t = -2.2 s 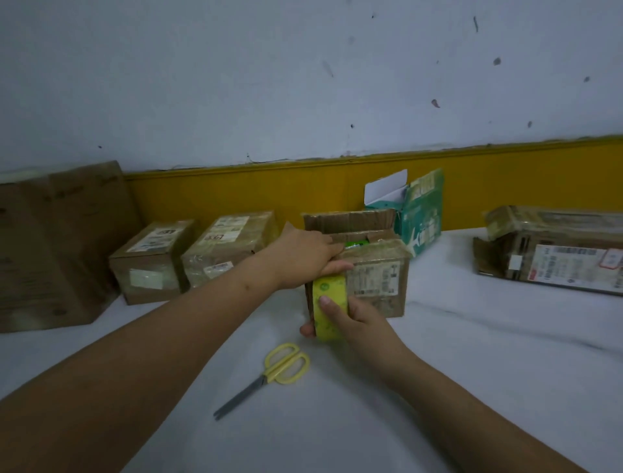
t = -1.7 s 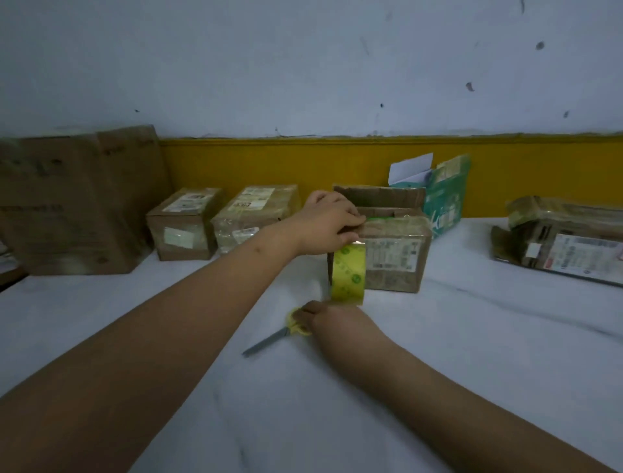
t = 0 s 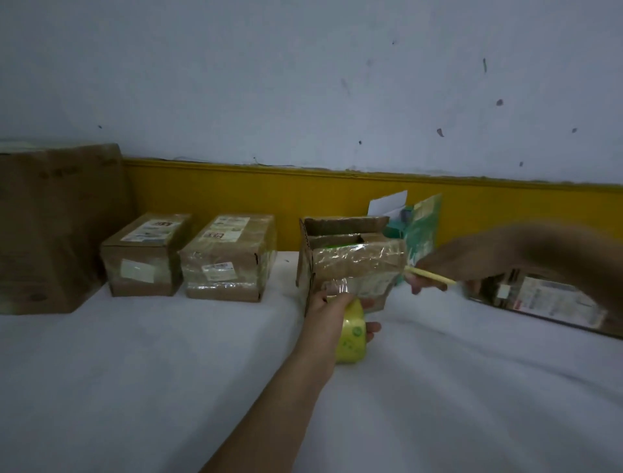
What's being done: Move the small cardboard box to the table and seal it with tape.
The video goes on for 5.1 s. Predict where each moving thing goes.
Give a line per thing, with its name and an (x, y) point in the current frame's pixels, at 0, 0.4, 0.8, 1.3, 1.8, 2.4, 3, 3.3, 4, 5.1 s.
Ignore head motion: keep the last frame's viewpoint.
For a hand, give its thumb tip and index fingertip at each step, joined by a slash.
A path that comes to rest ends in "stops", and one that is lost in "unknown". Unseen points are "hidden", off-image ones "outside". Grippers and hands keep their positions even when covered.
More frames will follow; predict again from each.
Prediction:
small cardboard box with white shipping label: (350, 265) (350, 265) (350, 265) (350, 265) (332, 265) (342, 254) (342, 254) (342, 254) (342, 254) (339, 266)
yellow roll of packing tape: (349, 332) (349, 334) (339, 330) (336, 330) (335, 330) (287, 328) outside outside outside outside
yellow-handled scissors: hidden (373, 283) (371, 288) (417, 337) (395, 353) stops
left hand: (357, 294)/(350, 288) (361, 295)/(354, 289) (346, 291)/(344, 288) (342, 290)/(340, 290) (332, 287)/(341, 292) (281, 285)/(292, 287) outside outside outside (329, 242)/(321, 236)

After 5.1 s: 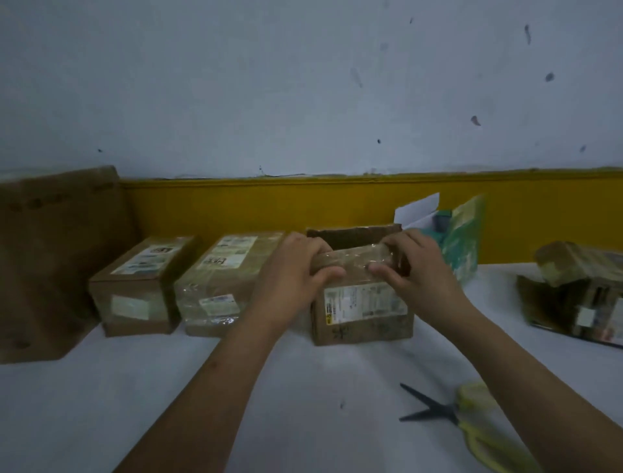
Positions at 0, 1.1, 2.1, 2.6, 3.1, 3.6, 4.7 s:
small cardboard box with white shipping label: (361, 291) (366, 297) (363, 316) (359, 322) (356, 312) stops
yellow roll of packing tape: outside outside outside outside outside outside (256, 468)
left hand: (345, 266)/(335, 258) (372, 277)/(352, 284) (361, 296)/(357, 265) (350, 305)/(334, 251) outside outside (257, 409)/(253, 358)
right hand: (367, 265)/(377, 250) (399, 277)/(401, 279) (391, 262)/(368, 262) (378, 263)/(359, 254) outside outside (258, 363)/(250, 373)

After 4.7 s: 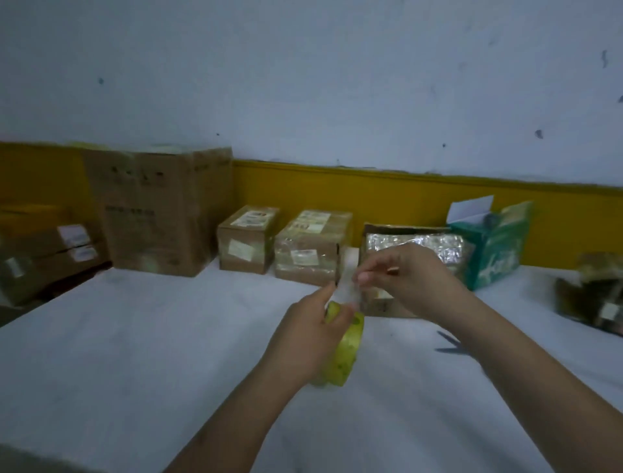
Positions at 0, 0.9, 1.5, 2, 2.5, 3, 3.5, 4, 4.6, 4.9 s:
yellow roll of packing tape: (341, 344) (421, 190) (425, 224) (416, 227) (432, 227) (429, 227) (344, 234) (337, 263) (377, 282) (380, 285)
left hand: (356, 298)/(348, 277) (400, 180)/(403, 180) (407, 218)/(400, 214) (396, 221)/(398, 214) (416, 224)/(409, 228) (418, 224)/(418, 223) (345, 216)/(388, 212) (339, 247)/(379, 235) (389, 269)/(375, 260) (386, 268)/(370, 276)
right hand: (355, 277)/(352, 279) (474, 137)/(466, 147) (472, 229)/(467, 238) (466, 243)/(464, 249) (446, 268)/(445, 270) (436, 237)/(422, 241) (434, 236)/(419, 238) (434, 237)/(418, 239) (382, 255)/(381, 235) (384, 255)/(375, 234)

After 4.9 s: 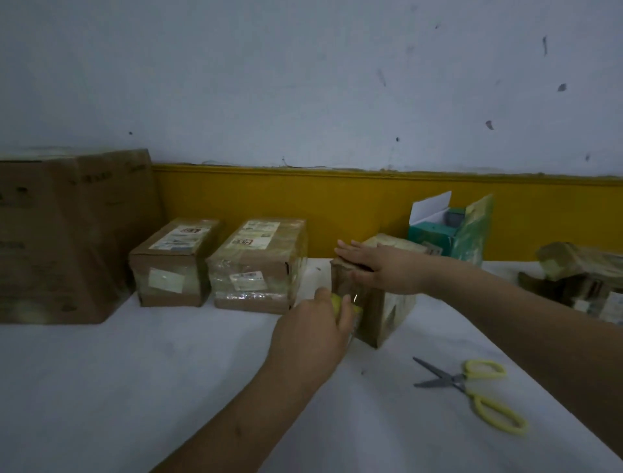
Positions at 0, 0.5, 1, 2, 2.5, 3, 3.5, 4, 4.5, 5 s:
small cardboard box with white shipping label: (380, 295) (397, 289) stops
yellow roll of packing tape: (344, 317) (364, 336) (365, 335) (362, 337) (361, 339) (355, 336) (305, 339) (154, 468) outside outside
yellow-handled scissors: (463, 384) (466, 383) (486, 350) (407, 303) (446, 335) (412, 346) (362, 354) (356, 366) stops
left hand: (349, 294)/(330, 303) (380, 301)/(369, 301) (377, 299)/(373, 303) (371, 301)/(376, 310) (373, 299)/(377, 305) (366, 298)/(367, 302) (308, 301)/(307, 303) (167, 423)/(178, 399) outside outside
right hand: (345, 273)/(332, 247) (476, 398)/(472, 366) (493, 363)/(496, 362) (413, 309)/(408, 325) (434, 366)/(424, 350) (419, 360)/(429, 351) (383, 354)/(384, 355) (165, 376)/(176, 382) outside outside

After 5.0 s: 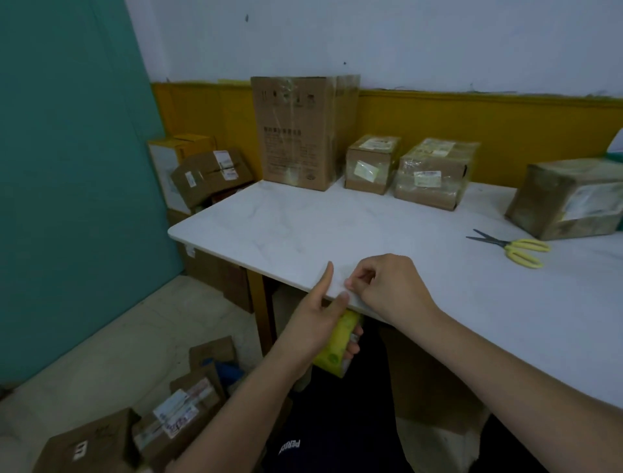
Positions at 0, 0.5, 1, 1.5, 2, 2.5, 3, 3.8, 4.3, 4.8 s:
small cardboard box with white shipping label: (569, 199) (569, 199) (569, 199) (569, 199) (577, 185) (567, 169) (560, 180) (569, 186) (564, 179) (465, 182)
left hand: (347, 291)/(329, 261) (339, 269)/(317, 236) (379, 232)/(377, 222) (540, 159)/(555, 144) (542, 177)/(558, 168) (550, 163)/(529, 158) (553, 157)/(541, 146) (567, 124)/(562, 109) (553, 139)/(536, 136) (462, 133)/(472, 141)
right hand: (350, 278)/(352, 286) (348, 279)/(367, 253) (409, 250)/(411, 234) (574, 163)/(581, 156) (545, 186)/(560, 174) (598, 171)/outside (581, 183)/(583, 170) (606, 179)/(567, 184) (598, 179)/(565, 179) (514, 151)/(469, 158)

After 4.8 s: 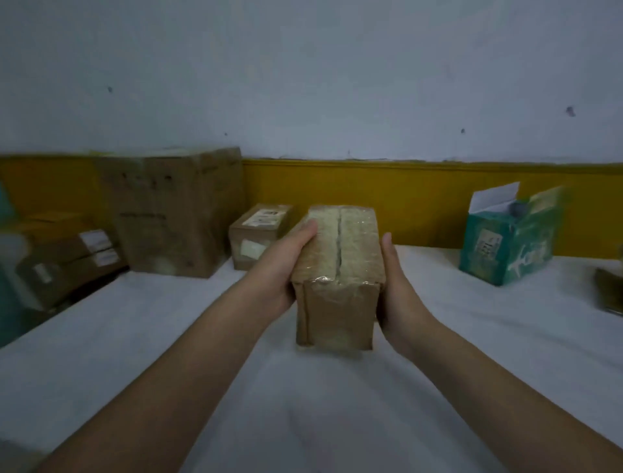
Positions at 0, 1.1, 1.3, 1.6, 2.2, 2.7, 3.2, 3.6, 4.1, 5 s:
small cardboard box with white shipping label: (338, 276) (320, 311) (320, 311) (320, 311) (321, 304) (307, 292) (307, 292) (307, 292) (310, 291) (372, 272)
yellow roll of packing tape: hidden outside outside (269, 365) (423, 378) (361, 366) (310, 337) (317, 348) (318, 354) (313, 364)
left hand: (323, 222)/(338, 228) (187, 472)/outside (204, 400)/(189, 421) (269, 239)/(283, 256) (311, 301)/(312, 273) (282, 290)/(290, 311) (323, 328)/(344, 358) (315, 318)/(338, 348) (319, 321)/(342, 350) (315, 314)/(324, 362)
right hand: (380, 237)/(340, 245) (167, 456)/(151, 462) (174, 394)/(169, 417) (297, 296)/(328, 296) (418, 309)/(424, 311) (335, 313)/(338, 311) (276, 267)/(283, 266) (269, 251)/(276, 250) (276, 262)/(265, 218) (315, 210)/(311, 207)

